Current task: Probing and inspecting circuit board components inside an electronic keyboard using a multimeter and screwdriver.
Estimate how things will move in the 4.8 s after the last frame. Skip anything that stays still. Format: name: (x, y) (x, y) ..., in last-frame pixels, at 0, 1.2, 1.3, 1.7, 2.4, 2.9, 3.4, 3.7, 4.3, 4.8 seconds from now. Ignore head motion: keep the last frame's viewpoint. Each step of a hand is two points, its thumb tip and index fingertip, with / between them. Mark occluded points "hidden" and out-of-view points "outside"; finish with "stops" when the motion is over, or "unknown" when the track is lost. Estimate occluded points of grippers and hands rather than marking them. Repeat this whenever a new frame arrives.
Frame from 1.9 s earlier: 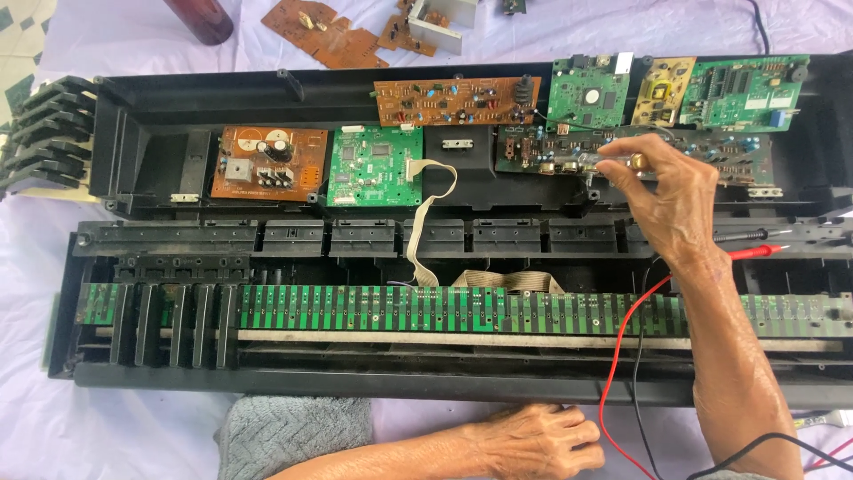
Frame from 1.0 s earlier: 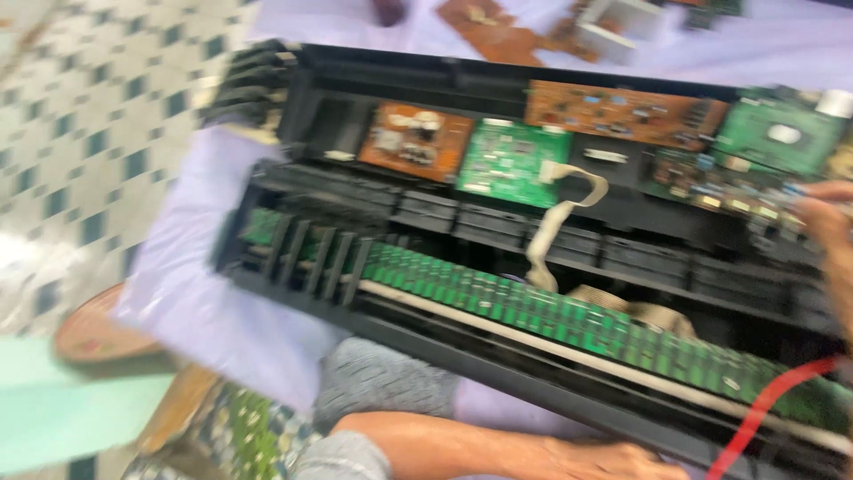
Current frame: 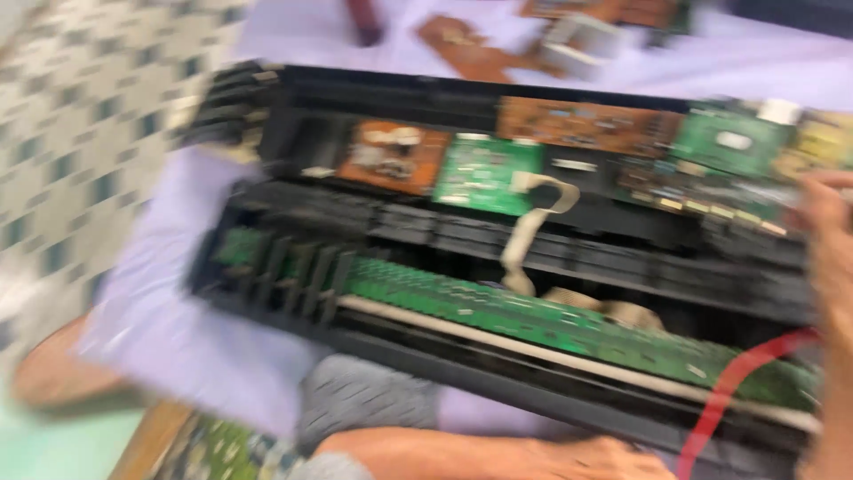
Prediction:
clear-handled tester screwdriver: (784, 197) outside outside outside outside outside outside outside outside outside
right hand: (826, 186)/(824, 188) outside outside outside outside outside outside outside outside outside

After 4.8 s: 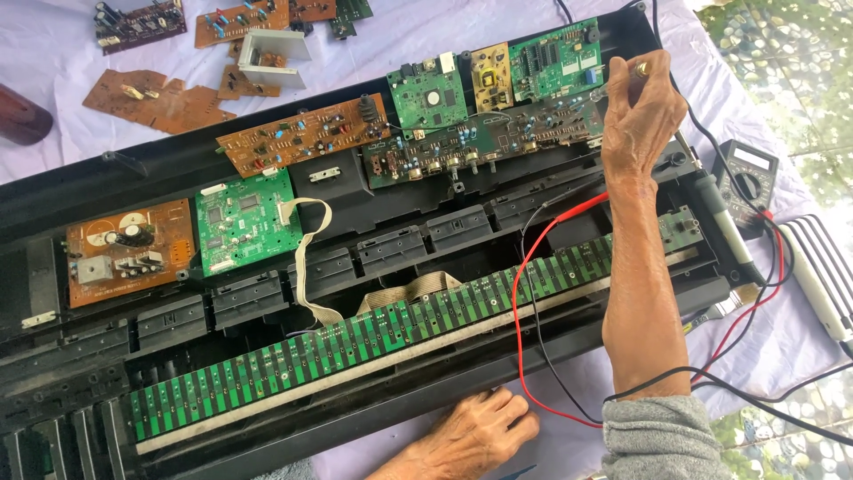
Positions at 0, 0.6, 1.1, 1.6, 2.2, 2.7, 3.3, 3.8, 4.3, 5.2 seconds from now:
clear-handled tester screwdriver: (637, 73) (631, 74) (624, 69) (624, 72) (609, 74) (609, 68) (608, 50) (600, 48) (596, 52) (578, 53)
left hand: (507, 409)/(520, 425) (509, 409)/(520, 425) (505, 409)/(520, 424) (506, 409)/(521, 425) (506, 410)/(521, 423) (515, 423)/(528, 414) (505, 380)/(507, 366) stops
right hand: (620, 52)/(626, 76) (615, 66)/(623, 65) (616, 69)/(636, 49) (623, 66)/(639, 45) (625, 54)/(647, 43) (619, 54)/(644, 46) (620, 42)/(645, 41) (611, 43)/(635, 41) (605, 39)/(631, 39) (581, 36)/(610, 37)

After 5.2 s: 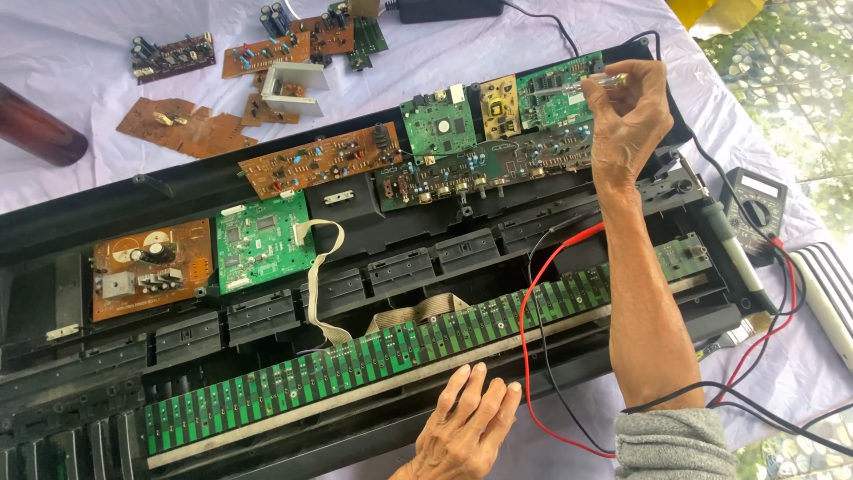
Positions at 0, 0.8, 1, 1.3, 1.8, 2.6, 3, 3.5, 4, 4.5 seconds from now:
clear-handled tester screwdriver: (580, 87) (554, 103) (554, 101) (552, 103) (553, 100) (545, 97) (523, 107) (561, 94) (556, 95) (563, 97)
right hand: (582, 71)/(610, 72) (554, 90)/(578, 87) (556, 87)/(581, 81) (555, 89)/(578, 84) (556, 87)/(580, 84) (549, 85)/(577, 84) (529, 94)/(554, 91) (565, 82)/(592, 82) (556, 86)/(584, 86) (566, 82)/(590, 81)

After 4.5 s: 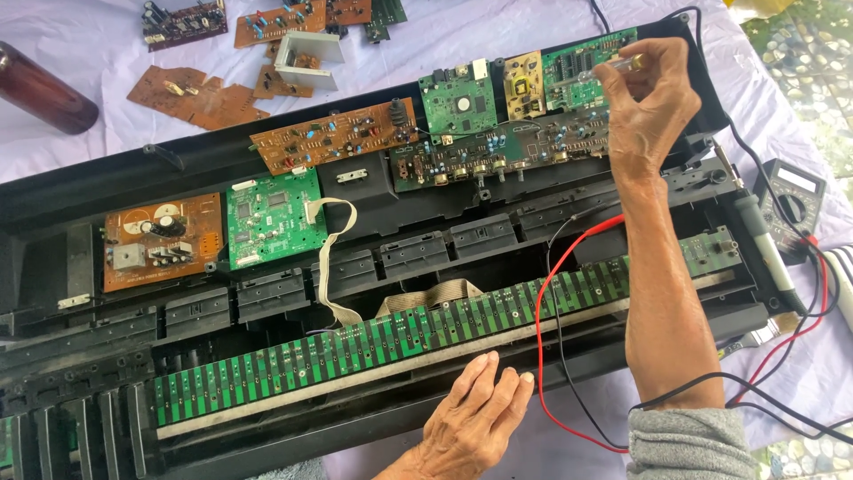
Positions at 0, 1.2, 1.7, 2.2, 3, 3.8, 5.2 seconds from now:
clear-handled tester screwdriver: (594, 73) (623, 69) (633, 60) (613, 66) (630, 58) (631, 61) (646, 76)
right hand: (598, 57)/(625, 56) (626, 51)/(655, 48) (648, 51)/(677, 46) (618, 53)/(648, 54) (638, 49)/(668, 51) (636, 55)/(664, 56) (662, 45)/(673, 49)

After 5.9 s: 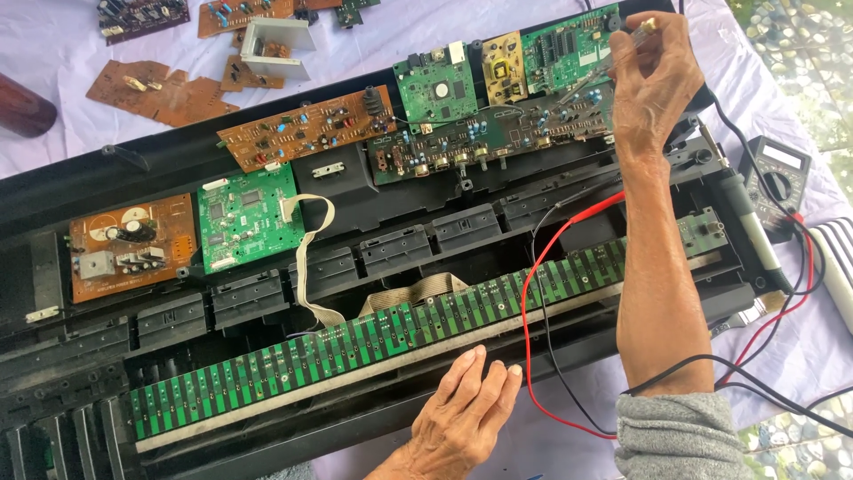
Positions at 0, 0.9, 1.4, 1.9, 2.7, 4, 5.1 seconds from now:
clear-handled tester screwdriver: (606, 64) (588, 63) (582, 65) (571, 69) (568, 74) stops
right hand: (618, 29)/(628, 25) (592, 40)/(603, 21) (591, 43)/(600, 21) (576, 45)/(586, 28) (571, 48)/(580, 29) (568, 48)/(578, 31) (566, 50)/(576, 35)

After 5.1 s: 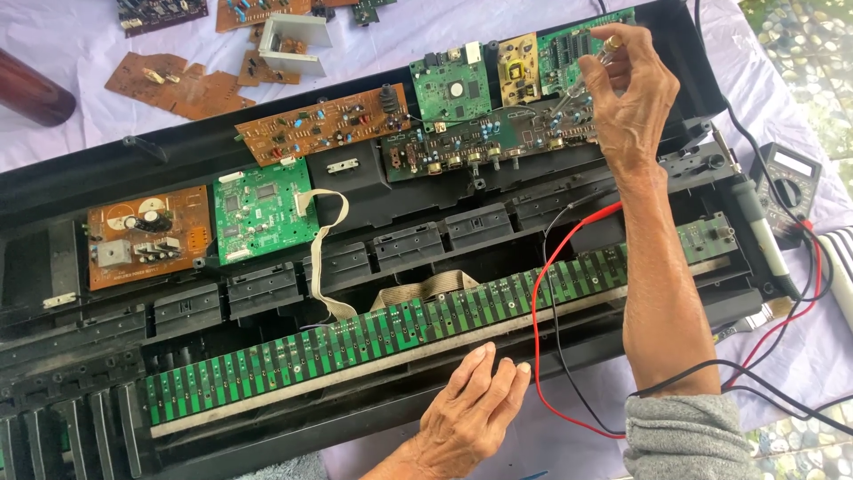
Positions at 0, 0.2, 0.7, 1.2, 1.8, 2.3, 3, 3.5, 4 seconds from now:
clear-handled tester screwdriver: (580, 80) (582, 78) (590, 76) (602, 73) (597, 78) (597, 76) (616, 71) stops
right hand: (583, 54)/(594, 39) (584, 52)/(596, 39) (597, 47)/(607, 34) (608, 47)/(618, 33) (602, 45)/(615, 37) (600, 44)/(615, 41) (616, 38)/(634, 34) stops

